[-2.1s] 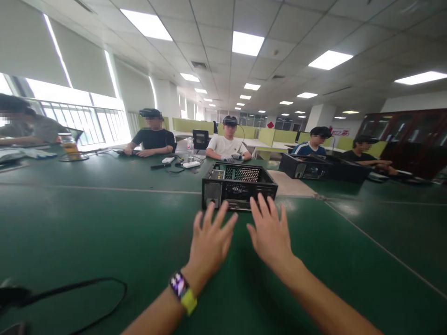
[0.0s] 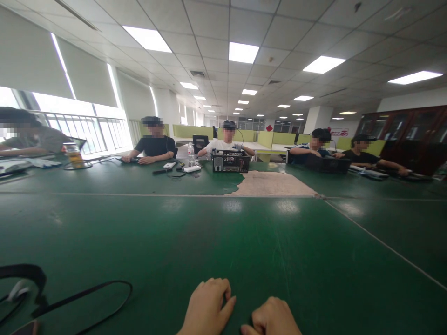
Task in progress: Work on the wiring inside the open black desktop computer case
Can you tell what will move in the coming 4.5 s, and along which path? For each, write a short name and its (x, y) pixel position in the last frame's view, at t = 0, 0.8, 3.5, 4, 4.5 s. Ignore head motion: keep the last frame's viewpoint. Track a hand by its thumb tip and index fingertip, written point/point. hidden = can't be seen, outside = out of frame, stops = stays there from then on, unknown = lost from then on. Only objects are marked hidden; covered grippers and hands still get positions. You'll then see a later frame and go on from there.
black computer case with blue motherboard: hidden hidden (373, 276) (228, 294) (238, 296)
left hand: (230, 298)/(228, 303) (230, 299)/(228, 304) (219, 266)/(216, 278) (212, 267)/(212, 271) outside/(237, 306)
right hand: (248, 332)/outside (246, 333)/outside (338, 270)/(328, 263) (247, 281)/(254, 273) unknown

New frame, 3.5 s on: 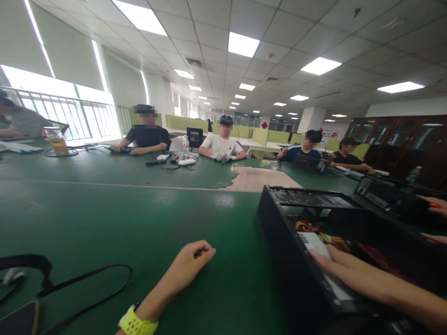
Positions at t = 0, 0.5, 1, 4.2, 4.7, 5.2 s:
black computer case with blue motherboard: (342, 256) (223, 274) (231, 275) hidden (224, 173) (224, 173)
black computer case with perforated front: (391, 197) (391, 197) (391, 197) (391, 197) (391, 197) (316, 272)
left hand: (215, 251)/(212, 262) (209, 252)/(209, 256) (222, 306)/(230, 284) unknown
right hand: (316, 252)/(308, 248) (239, 264)/(245, 258) unknown

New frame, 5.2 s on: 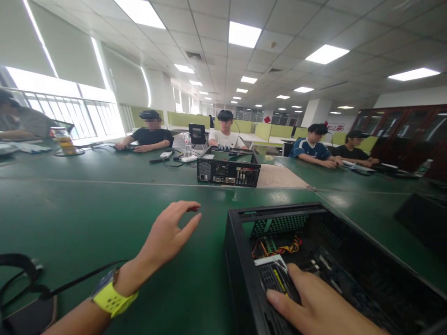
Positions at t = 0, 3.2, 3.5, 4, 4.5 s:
black computer case with black fan and red card: (426, 223) (426, 223) (426, 223) (426, 223) (358, 234)
black computer case with perforated front: (321, 270) (238, 180) (237, 159) stops
left hand: (201, 215)/(202, 208) (221, 205)/(224, 193) (233, 269)/(228, 278) (234, 268)/(222, 281) (224, 248)/(217, 263)
right hand: (263, 292)/(261, 286) (252, 197)/(252, 184) (234, 289)/(248, 301) (293, 314)/(283, 293) (369, 236)/(364, 236)

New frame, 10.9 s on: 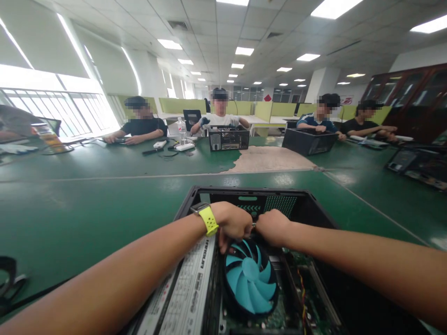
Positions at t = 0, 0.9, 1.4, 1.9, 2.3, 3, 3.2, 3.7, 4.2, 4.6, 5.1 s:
black computer case with teal fan: (251, 265) (265, 275) (240, 170) (231, 139) stops
left hand: (240, 238)/(243, 246) (227, 256)/(229, 238) (225, 200)/(223, 191) (235, 263)/(233, 275) (235, 261)/(232, 275) (235, 264)/(229, 276) stops
right hand: (266, 238)/(263, 237) (304, 275)/(288, 256) (258, 206)/(259, 180) (249, 290)/(255, 296) (250, 290)/(257, 299) stops

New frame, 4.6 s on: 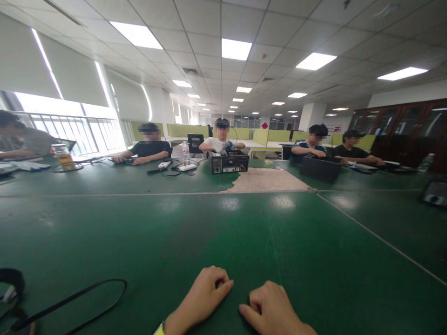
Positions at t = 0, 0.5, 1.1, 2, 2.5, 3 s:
black computer case with blue motherboard: hidden hidden hidden hidden outside (338, 267)
left hand: (232, 281)/(227, 294) (232, 281)/(227, 294) (232, 281)/(228, 294) (232, 282)/(228, 294) (233, 280)/(228, 293) (214, 239)/(208, 254)
right hand: (244, 307)/(256, 320) (244, 307)/(256, 321) (244, 308)/(256, 322) (244, 308)/(253, 320) (401, 248)/(398, 241) (294, 284)/(288, 256)

